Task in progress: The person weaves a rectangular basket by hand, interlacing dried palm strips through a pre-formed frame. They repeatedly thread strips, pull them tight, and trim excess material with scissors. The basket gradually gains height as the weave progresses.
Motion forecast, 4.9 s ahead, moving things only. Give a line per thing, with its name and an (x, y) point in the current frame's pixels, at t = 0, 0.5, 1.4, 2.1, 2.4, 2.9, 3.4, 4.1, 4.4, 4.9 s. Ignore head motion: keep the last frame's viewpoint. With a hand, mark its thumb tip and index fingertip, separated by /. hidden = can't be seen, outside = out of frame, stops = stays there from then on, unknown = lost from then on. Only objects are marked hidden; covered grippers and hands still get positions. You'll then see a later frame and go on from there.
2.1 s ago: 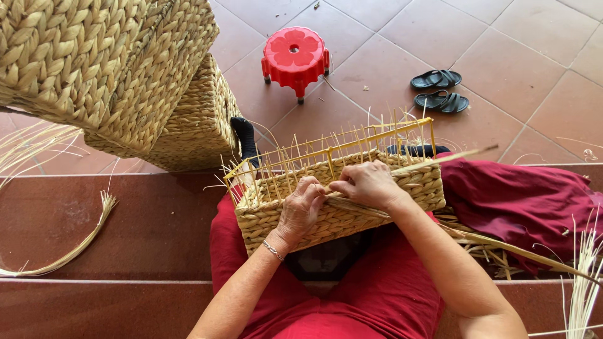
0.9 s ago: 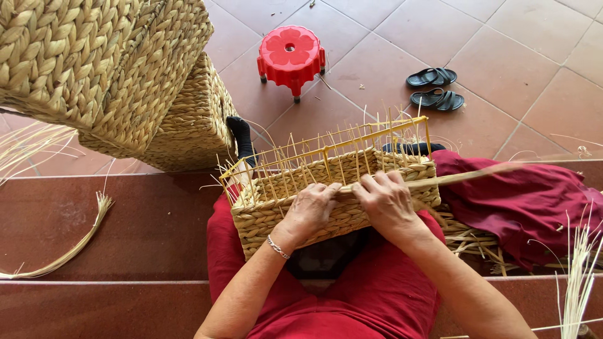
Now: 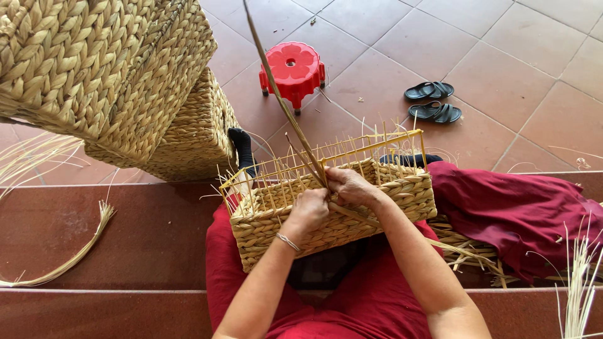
partly woven rectangular basket with yellow frame: (330, 202) (329, 200) (325, 190) (324, 184) (323, 186) (322, 187) (315, 189) (313, 188) stops
dried palm strip with dark tip: (281, 99) (270, 148) (295, 139) (328, 159) (335, 171) (338, 185) (345, 185) (361, 186) (369, 208) (430, 205)
tan dried palm strip: (372, 222) (372, 222) (372, 222) (372, 222) (372, 222) (372, 222) (372, 222) (372, 222) (372, 222) (353, 227)
left hand: (323, 197)/(328, 199) (256, 219)/(250, 208) (223, 174)/(226, 182) (228, 169)/(227, 175) (227, 169)/(227, 175) (223, 170)/(223, 177) (214, 172)/(214, 181) (214, 177)/(211, 183) (213, 177)/(214, 182) (303, 184)/(302, 185)
right hand: (324, 182)/(315, 178) (344, 180)/(337, 174) (349, 182)/(344, 193) (376, 189)/(368, 195) (366, 212)/(353, 204) (361, 208)/(348, 220) (369, 202)/(355, 205) (402, 203)/(386, 208) (399, 208)/(389, 210) (391, 228)/(388, 227)

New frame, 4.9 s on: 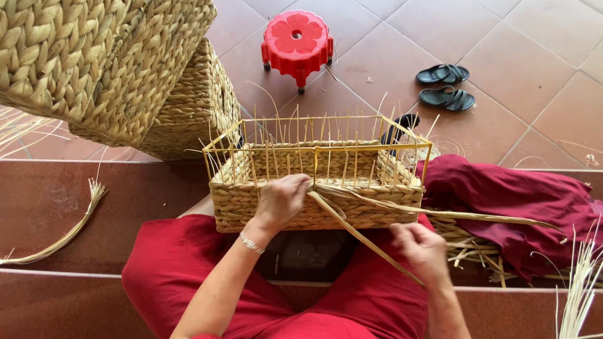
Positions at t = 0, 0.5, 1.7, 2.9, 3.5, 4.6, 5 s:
tan dried palm strip: (369, 245) (391, 262) (418, 187) hidden hidden hidden hidden
left hand: (308, 179)/(307, 180) (328, 180)/(328, 183) (316, 190)/(322, 182) (332, 186)/(344, 180) (339, 191)/(337, 184) (339, 178)/(334, 171) (342, 180)/(327, 167)
right hand: (397, 227)/(393, 226) (335, 220)/(339, 208) (339, 185)/(350, 184) (370, 199)/(364, 188) (367, 183)/(376, 188) (356, 189)/(368, 191) (368, 206)/(374, 200)

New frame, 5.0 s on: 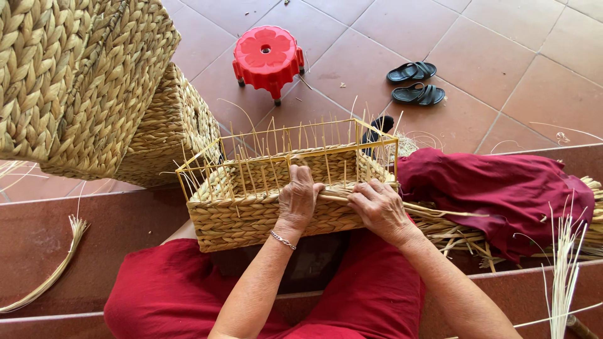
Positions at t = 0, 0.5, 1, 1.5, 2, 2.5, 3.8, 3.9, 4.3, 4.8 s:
partly woven rectangular basket with yellow frame: (290, 186) (289, 187) (288, 187) (284, 190) (266, 194) (270, 192) (278, 196) (278, 196) (288, 189) (289, 187)
long dried palm strip: hidden hidden hidden hidden hidden hidden (425, 278) (511, 285) (474, 200) (472, 219)
left hand: (322, 184)/(305, 173) (328, 198)/(332, 182) (329, 185)/(331, 179) (327, 184)/(325, 183) (323, 189)/(323, 186) (324, 193)/(320, 183) (291, 292)/(295, 279) (300, 282)/(305, 267) (317, 204)/(315, 189) (322, 201)/(325, 197)
right hand: (348, 206)/(353, 199) (357, 183)/(362, 182) (354, 182)/(361, 180) (350, 190)/(364, 192) (443, 227)/(442, 225) (436, 224)/(438, 225) (535, 276)/(528, 269) outside (446, 198)/(453, 193) (342, 191)/(348, 191)

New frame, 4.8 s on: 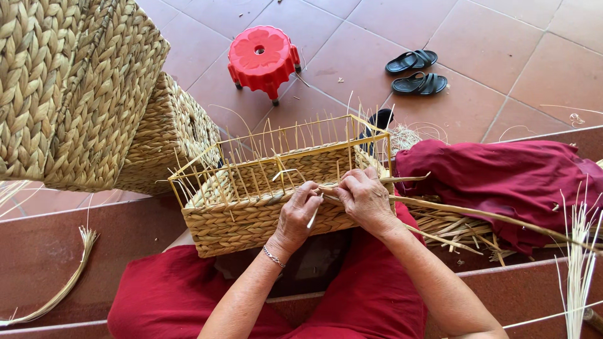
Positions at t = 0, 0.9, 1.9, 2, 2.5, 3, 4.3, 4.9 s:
partly woven rectangular basket with yellow frame: (285, 188) (284, 188) (282, 189) (282, 190) (260, 198) (270, 201) (281, 193) (280, 192)
thin pale reed stick: (546, 316) (546, 316) (546, 316) (546, 316) (546, 316) outside (372, 94) hidden
long dried palm strip: (471, 213) (467, 182) (449, 219) (446, 228) hidden hidden hidden hidden
left hand: (316, 201)/(318, 198) (327, 182)/(330, 173) (335, 192)/(334, 188) (336, 190)/(333, 190) (325, 187)/(324, 183) (317, 208)/(310, 187) (332, 205)/(332, 197) (341, 184)/(339, 184)
right hand: (337, 191)/(343, 189) (353, 202)/(351, 195) (344, 181)/(360, 178) (342, 182)/(360, 180) (482, 233)/(487, 236) outside (347, 142)/(349, 143) (348, 183)/(356, 171)

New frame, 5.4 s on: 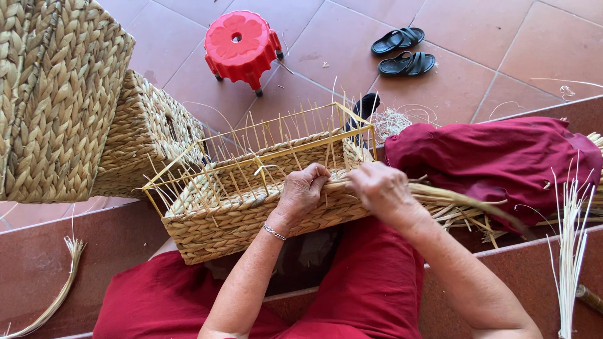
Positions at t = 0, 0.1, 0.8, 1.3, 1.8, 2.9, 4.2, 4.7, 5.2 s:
left hand: (326, 174)/(327, 174) (324, 175)/(324, 175) (327, 184)/(333, 163) (341, 183)/(336, 168) (332, 179)/(331, 177) (339, 181)/(347, 163) (344, 166)/(341, 167) (328, 192)/(328, 168) (272, 191)/(272, 186)
right hand: (351, 185)/(352, 178) (351, 179)/(358, 173) (364, 174)/(363, 166) (355, 171)/(362, 168) (346, 171)/(364, 168) (371, 186)/(357, 174) (382, 181)/(386, 178) outside outside

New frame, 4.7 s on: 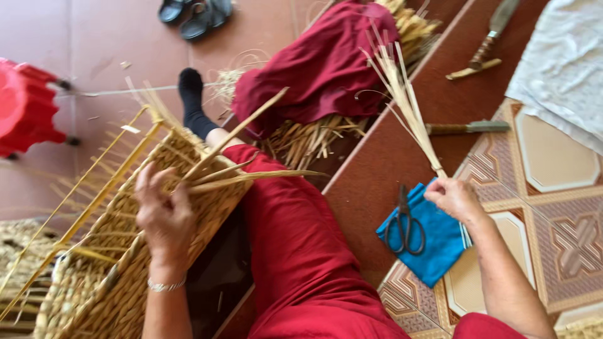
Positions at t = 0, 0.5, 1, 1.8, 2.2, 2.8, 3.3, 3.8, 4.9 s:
partly woven rectangular basket with yellow frame: (118, 240) (125, 228) stops
black metal scissors: (403, 218) (405, 204) (348, 163) (188, 172) (153, 156) (169, 167) (373, 196) hidden hidden
thin pale reed stick: outside outside outside outside outside outside outside outside (57, 119)
left hand: (178, 186)/(154, 167) (108, 232)/(104, 227) (117, 159)/(97, 155) (96, 136)/(93, 136) (86, 126)/(83, 128) (33, 133)/(20, 129) (151, 173)/(149, 169) (165, 163)/(165, 159) (175, 145)/(172, 145)
right hand: (420, 192)/(424, 190) (394, 220)/(403, 210) (345, 168)/(337, 145) (206, 185)/(188, 150) (167, 166)/(154, 132) (183, 179)/(173, 149) (364, 199)/(366, 181) (341, 192)/(343, 176) (225, 147)/(214, 143)

